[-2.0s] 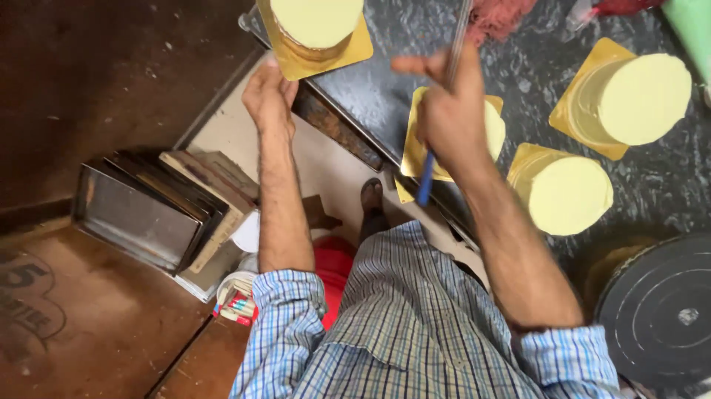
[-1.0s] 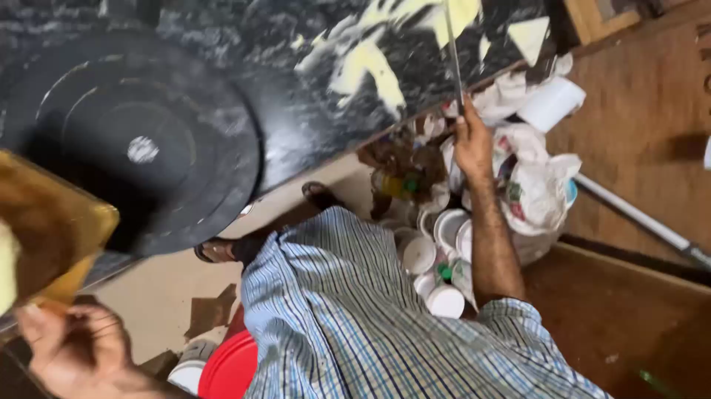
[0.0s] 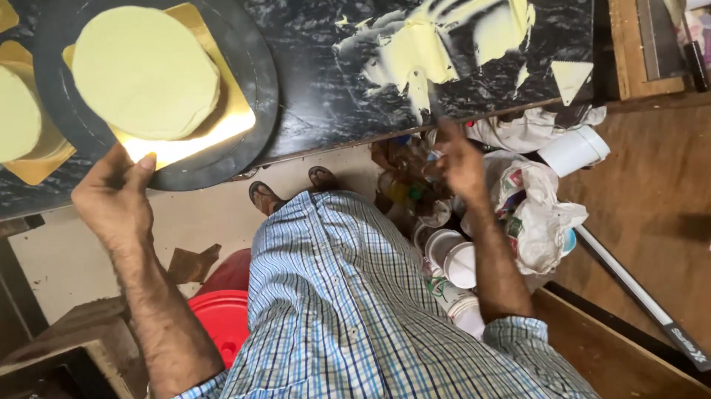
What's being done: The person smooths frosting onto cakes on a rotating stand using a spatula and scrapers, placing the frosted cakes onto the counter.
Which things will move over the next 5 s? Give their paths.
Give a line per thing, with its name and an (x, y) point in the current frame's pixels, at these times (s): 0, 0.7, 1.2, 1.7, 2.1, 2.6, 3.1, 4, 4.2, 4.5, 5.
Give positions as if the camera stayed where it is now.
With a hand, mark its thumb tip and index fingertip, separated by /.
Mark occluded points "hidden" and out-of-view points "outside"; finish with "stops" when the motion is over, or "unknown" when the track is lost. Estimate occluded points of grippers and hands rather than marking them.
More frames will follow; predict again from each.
blue-handled metal spatula: (435, 109) (415, 102) (394, 138) (424, 109) (412, 159) (239, 93) (198, 163) (473, 172) (506, 101) (445, 86) (436, 99)
yellow frosted cake on gold board: (150, 78) (187, 78) (205, 86) (88, 130) (212, 111) (206, 108) (218, 125) (294, 125) (248, 103) (143, 117) (161, 127)
round black cake turntable: (156, 83) (186, 83) (208, 91) (105, 134) (220, 124) (224, 111) (240, 94) (293, 133) (246, 121) (157, 128) (169, 141)
left hand: (151, 160)/(121, 148) (182, 173)/(155, 164) (185, 175)/(170, 174) (180, 185)/(160, 175) (159, 200)/(143, 196) (240, 179)/(208, 171) (237, 167)/(219, 170) (218, 141)/(199, 129) (179, 158)/(157, 162) (117, 185)/(104, 185) (159, 196)/(143, 191)
right hand: (443, 145)/(447, 124) (418, 128)/(421, 106) (396, 168)/(400, 154) (441, 147)/(437, 124) (427, 185)/(418, 163) (270, 112)/(238, 87) (188, 164)/(184, 149) (496, 218)/(484, 188) (502, 129)/(508, 111) (449, 117)/(449, 96) (453, 126)/(445, 106)

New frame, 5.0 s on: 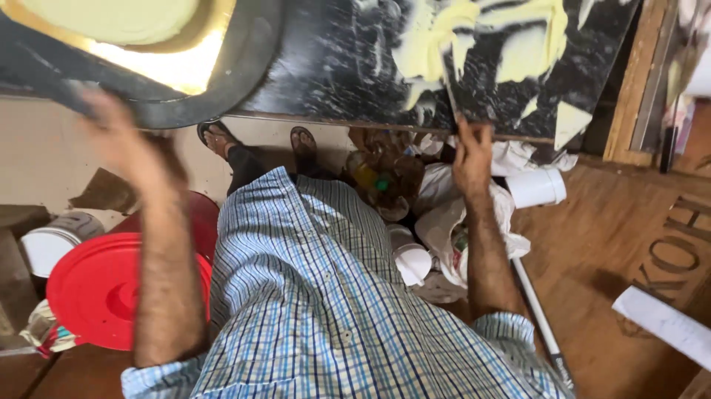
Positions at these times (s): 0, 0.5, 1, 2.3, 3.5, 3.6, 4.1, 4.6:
blue-handled metal spatula: (453, 105) (509, 142) outside (588, 158) (517, 114) (496, 120) (524, 166) (299, 17)
yellow frosted cake on gold board: (128, 17) (213, 32) (282, 43) (281, 19) outside (207, 15) (247, 39) (320, 49)
round black cake turntable: (133, 39) (191, 62) (255, 21) (262, 36) (203, 16) (217, 33) (226, 62) (290, 26)
left hand: (99, 102)/(82, 89) (252, 134)/(228, 115) (278, 132)/(262, 114) (245, 85)/(212, 68) (153, 88)/(129, 69) (162, 93)/(138, 75) (262, 134)/(245, 118) (312, 148)/(303, 136)
right hand: (460, 139)/(460, 116) (523, 177)/(519, 139) outside (588, 217)/(604, 169) (515, 139)/(526, 117) (501, 145)/(511, 124) (534, 202)/(534, 165) (339, 27)/(307, 14)

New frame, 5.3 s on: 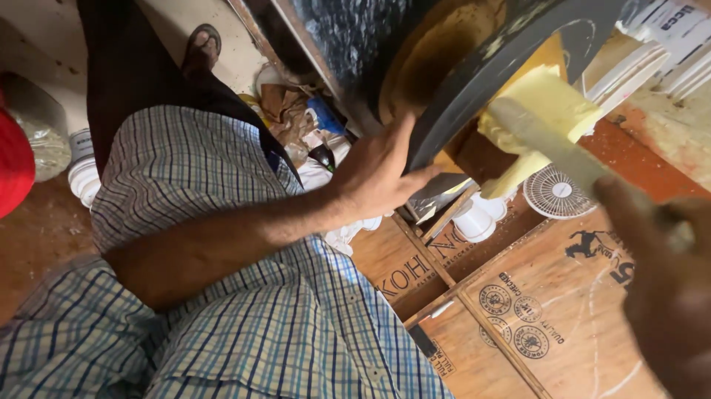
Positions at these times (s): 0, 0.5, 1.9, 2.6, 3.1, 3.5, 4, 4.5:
blue-handled metal spatula: (583, 168) (578, 331) (469, 162) (457, 166) (474, 184) (451, 174) (521, 270) (570, 237)
yellow frosted cake on gold board: (524, 127) (580, 201) (548, 125) (553, 164) (553, 164) (553, 164) (553, 164) (485, 180)
round black cake turntable: (505, 80) (546, 177) (525, 106) (512, 141) (512, 141) (512, 141) (512, 141) (445, 136)
left hand: (436, 163)/(418, 125) (482, 149)/(479, 84) (401, 119)/(402, 70) (367, 221)/(357, 175) (355, 232)/(336, 194) (354, 238)/(323, 208) (337, 228)/(284, 208) (394, 215)/(372, 173)
right hand: (613, 235)/(600, 192) (587, 349)/(607, 326) (456, 178)/(476, 169) (425, 195)/(448, 184) (450, 205)/(466, 193) (442, 203)/(447, 188) (501, 301)/(515, 271) (617, 320)/(609, 282)

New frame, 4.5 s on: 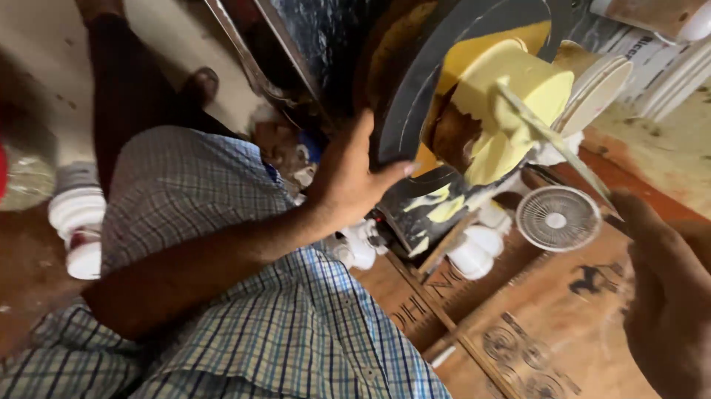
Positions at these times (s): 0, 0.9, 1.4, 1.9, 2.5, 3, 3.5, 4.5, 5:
blue-handled metal spatula: (583, 168) (535, 183) (473, 272) (457, 204) (433, 198) (443, 218) (587, 271) (531, 157) (497, 284)
yellow frosted cake on gold board: (500, 109) (512, 96) (516, 168) (493, 52) (437, 44) (434, 87) (493, 152) (485, 129) (497, 200)
round black cake turntable: (461, 72) (487, 66) (481, 154) (465, 53) (410, 44) (409, 86) (454, 139) (466, 99) (468, 187)
left hand: (411, 159)/(389, 120) (425, 128)/(416, 74) (410, 145)/(414, 122) (389, 72)/(385, 25) (333, 60)/(324, 7) (342, 62)/(328, 9) (416, 207)/(403, 193) (415, 180)/(409, 154) (433, 168)/(414, 130)
right hand: (639, 246)/(627, 205) (581, 238)/(564, 201) (464, 296)/(475, 281) (454, 224)/(460, 216) (431, 206)/(439, 207) (437, 234)/(445, 223) (593, 306)/(591, 275) (581, 198)/(552, 166) (531, 324)/(523, 299)

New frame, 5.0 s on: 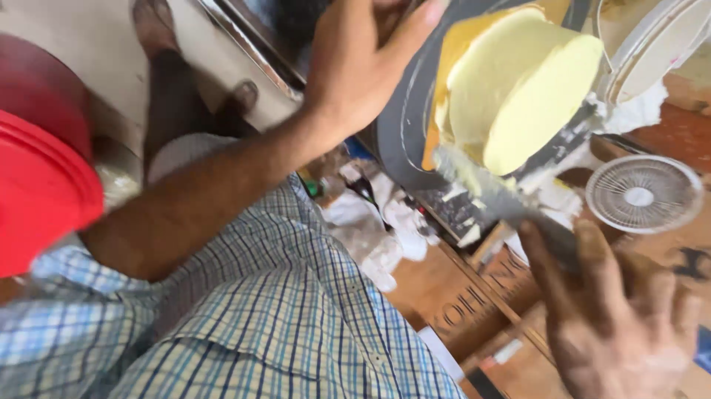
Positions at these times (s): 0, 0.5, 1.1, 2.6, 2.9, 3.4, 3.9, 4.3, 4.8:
blue-handled metal spatula: (528, 219) (478, 206) (474, 213) (513, 162) (512, 157) (509, 195) (473, 156) (515, 127) (520, 160)
yellow frosted cake on gold board: (517, 91) (484, 63) (433, 28) (481, 6) (492, 2) outside outside outside outside
round black cake turntable: (478, 83) (465, 68) (426, 43) (477, 13) (489, 6) outside outside outside outside
left hand: (428, 60)/(398, 7) (383, 118)/(358, 65) outside (394, 160)/(410, 107) (405, 174)/(425, 113) (425, 78)/(414, 43) (441, 47)/outside (481, 9)/outside (449, 14)/outside
right hand: (577, 270)/(563, 235) (441, 232)/(476, 216) (458, 239)/(459, 225) (471, 210)/(516, 182) (469, 207)/(512, 177) (482, 227)/(504, 212) (455, 179)/(478, 165) (496, 152)/(516, 143) (480, 174)/(511, 162)

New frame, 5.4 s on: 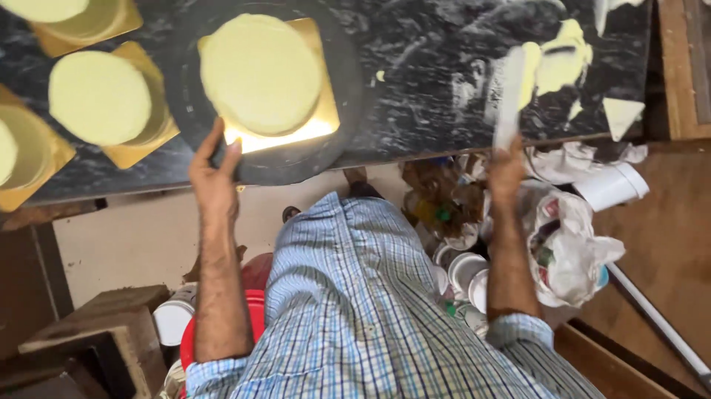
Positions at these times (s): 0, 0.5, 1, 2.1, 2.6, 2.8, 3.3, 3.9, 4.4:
blue-handled metal spatula: (507, 127) (479, 131) (380, 82) (404, 85) (343, 95) (319, 112) (324, 132) (359, 130) (335, 132)
yellow frosted cake on gold board: (264, 75) (266, 90) (274, 87) (262, 81) (269, 86) (266, 89) (277, 95) (281, 94) (287, 84)
round black cake turntable: (267, 86) (265, 100) (273, 101) (261, 96) (270, 99) (266, 103) (272, 105) (271, 107) (279, 93)
left hand: (243, 145)/(223, 121) (240, 156)/(220, 134) (259, 157)/(230, 136) (231, 155)/(187, 143) (185, 123)/(174, 118) (207, 145)/(196, 140) (245, 185)/(207, 162) (220, 153)/(218, 145) (306, 197)/(282, 168)
right hand: (490, 151)/(496, 140) (472, 158)/(476, 155) (353, 134)/(390, 92) (396, 121)/(395, 99) (362, 133)/(348, 100) (348, 151)/(330, 121) (353, 166)/(339, 137) (368, 158)/(353, 132) (358, 171)/(343, 140)

